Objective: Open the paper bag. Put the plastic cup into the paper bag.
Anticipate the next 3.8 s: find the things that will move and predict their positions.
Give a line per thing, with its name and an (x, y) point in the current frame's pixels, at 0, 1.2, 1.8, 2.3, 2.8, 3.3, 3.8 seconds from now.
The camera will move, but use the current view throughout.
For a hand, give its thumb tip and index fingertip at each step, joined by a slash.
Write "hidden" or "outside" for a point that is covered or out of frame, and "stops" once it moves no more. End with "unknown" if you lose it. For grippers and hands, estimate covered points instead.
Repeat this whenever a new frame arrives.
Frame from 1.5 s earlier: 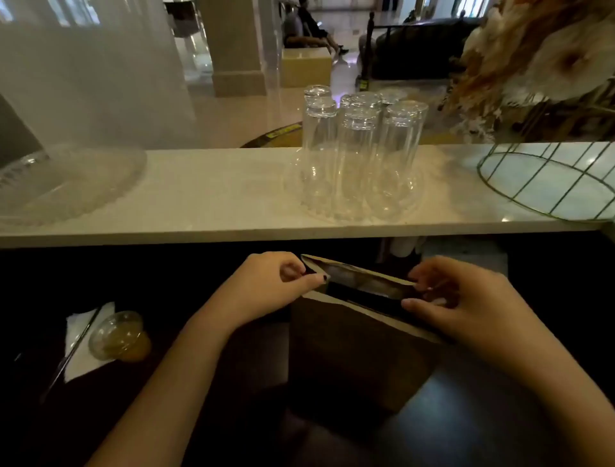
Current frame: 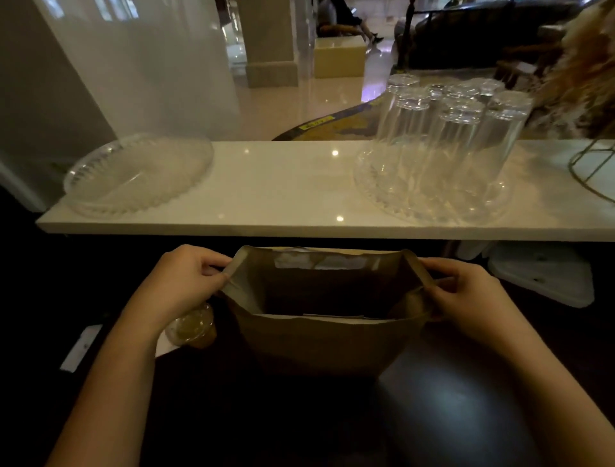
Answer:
brown paper bag: (325, 313) (276, 312) (266, 301) (274, 311) (272, 285) (271, 279) (258, 289)
lidded plastic cup of orange juice: (193, 327) (199, 325) (119, 204) (299, 284) (286, 297) (283, 341) (270, 324)
left hand: (233, 273)/(248, 266) (189, 346)/(212, 301) (122, 229)/(127, 163) (299, 310)/(322, 245) (284, 309)/(305, 270) (274, 333)/(281, 324) (271, 268)/(297, 247)
right hand: (418, 282)/(403, 260) (351, 277)/(335, 251) (336, 279)/(324, 250) (334, 272)/(323, 246) (328, 273)/(315, 240) (334, 273)/(321, 239) (328, 272)/(314, 238)

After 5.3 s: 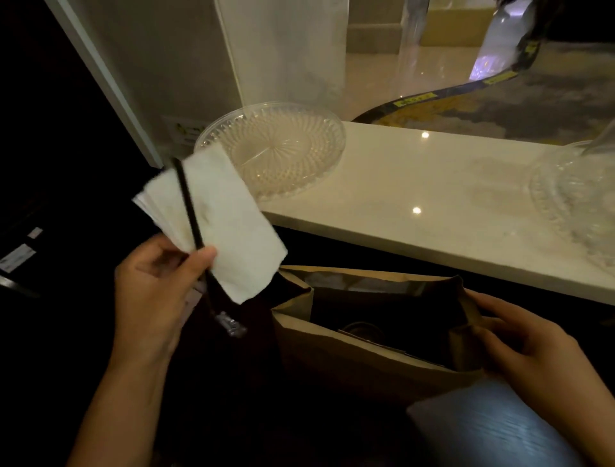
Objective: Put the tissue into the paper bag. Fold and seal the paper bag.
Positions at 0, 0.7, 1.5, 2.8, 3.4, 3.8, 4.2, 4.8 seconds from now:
brown paper bag: (373, 342) (392, 350) (390, 342) (357, 337) (363, 352) (364, 349) (366, 358) (375, 369)
white tissue with black straw: (213, 223) (406, 338) (384, 344) hidden hidden hidden hidden hidden
left hand: (213, 243)/(209, 240) (381, 329)/(374, 322) (374, 319)/(373, 307) (318, 376)/(298, 330) (320, 318)/(323, 292) (316, 282)/(324, 278) (305, 290)/(327, 288) (438, 311)/(424, 310)
right hand: (469, 329)/(453, 288) (486, 338)/(487, 306) (478, 336)/(480, 298) (392, 388)/(412, 323) (413, 326)/(408, 313) (434, 296)/(418, 282) (439, 299)/(418, 299) (431, 320)/(423, 323)

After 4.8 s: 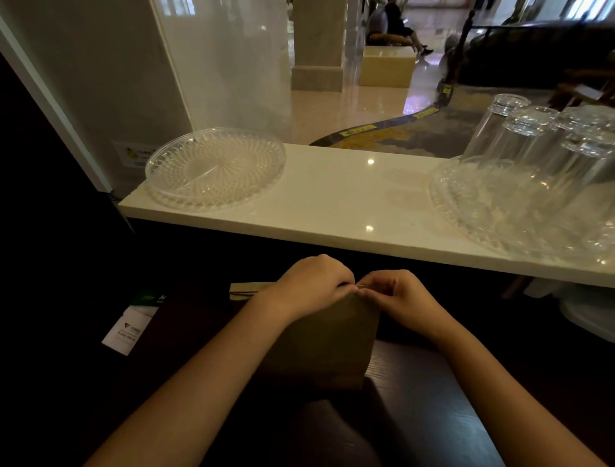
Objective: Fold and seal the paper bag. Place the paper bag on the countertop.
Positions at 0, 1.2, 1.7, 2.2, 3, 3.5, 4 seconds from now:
brown paper bag: (315, 339) (316, 334) (312, 332) (312, 336) (326, 248) (361, 118) (357, 126)
left hand: (361, 283)/(353, 287) (257, 283)/(258, 286) (251, 286)/(250, 286) (251, 353)/(238, 303) (249, 263)/(241, 218) (283, 129)/(271, 86) (299, 134)/(291, 102)
right hand: (356, 291)/(349, 293) (375, 286)/(376, 290) (375, 280)/(378, 281) (377, 329)/(372, 305) (402, 266)/(406, 237) (442, 128)/(453, 94) (417, 136)/(418, 110)

